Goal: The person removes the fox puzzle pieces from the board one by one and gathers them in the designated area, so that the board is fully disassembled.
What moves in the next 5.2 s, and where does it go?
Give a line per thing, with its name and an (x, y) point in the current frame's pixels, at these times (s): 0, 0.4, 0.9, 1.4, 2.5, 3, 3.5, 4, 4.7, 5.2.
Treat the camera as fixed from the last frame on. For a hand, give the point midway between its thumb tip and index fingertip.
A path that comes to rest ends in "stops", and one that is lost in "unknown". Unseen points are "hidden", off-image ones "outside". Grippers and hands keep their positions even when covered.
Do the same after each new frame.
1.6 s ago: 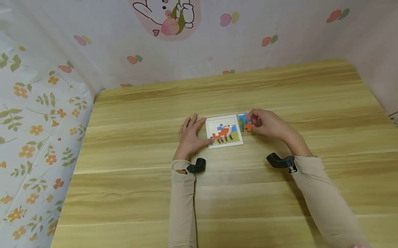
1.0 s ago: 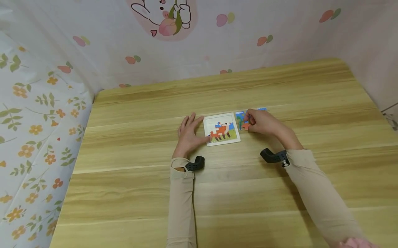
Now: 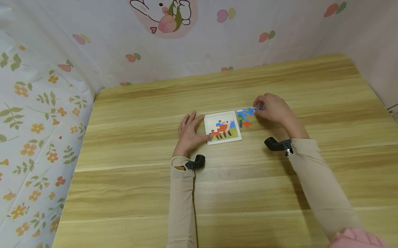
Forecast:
right hand: (258, 109) (269, 108) (259, 111) (264, 109) (231, 125) (228, 125) stops

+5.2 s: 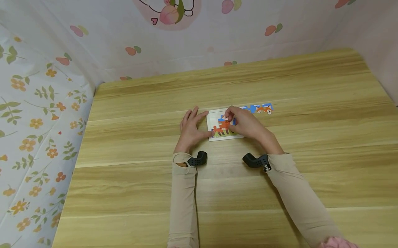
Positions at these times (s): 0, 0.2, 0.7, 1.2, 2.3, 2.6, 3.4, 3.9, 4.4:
puzzle piece with orange fox back and blue sky: (225, 122) (224, 122) (227, 120) (239, 116) (259, 118) stops
right hand: (230, 123) (230, 122) (232, 121) (246, 117) (266, 118) stops

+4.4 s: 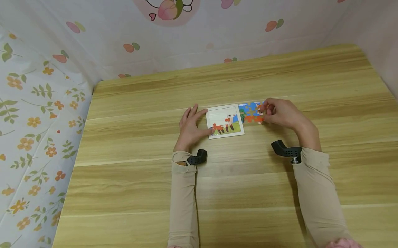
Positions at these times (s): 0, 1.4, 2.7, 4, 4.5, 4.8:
puzzle piece with white fox chest and blue edge: (233, 119) (234, 120) (235, 119) (251, 112) (255, 111) (257, 111)
right hand: (265, 115) (240, 121) (241, 119) (258, 113) (261, 113) (263, 113)

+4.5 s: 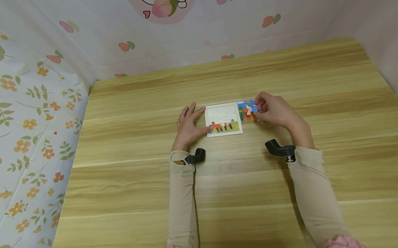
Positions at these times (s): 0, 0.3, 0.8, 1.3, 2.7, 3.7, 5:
puzzle piece with white fox chest and blue edge: (252, 109) (254, 108) (258, 107) (264, 107) (272, 111) stops
right hand: (259, 110) (261, 110) (264, 109) (270, 108) (277, 111) (278, 113) (228, 123)

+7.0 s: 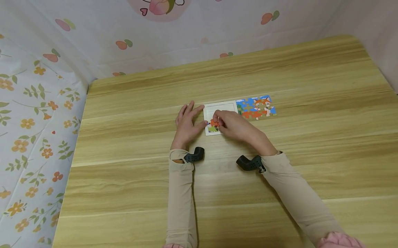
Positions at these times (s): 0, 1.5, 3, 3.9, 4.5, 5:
corner puzzle piece with grass and fox hind leg: (213, 126) (224, 117) (247, 114) (248, 122) stops
right hand: (220, 124) (231, 116) (254, 113) (255, 120) stops

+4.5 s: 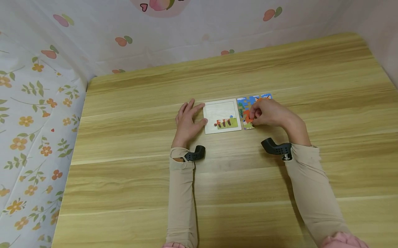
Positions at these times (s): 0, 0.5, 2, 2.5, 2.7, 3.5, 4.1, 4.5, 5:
right hand: (256, 121) (256, 122) (238, 119) (228, 121) (228, 121) (226, 124) stops

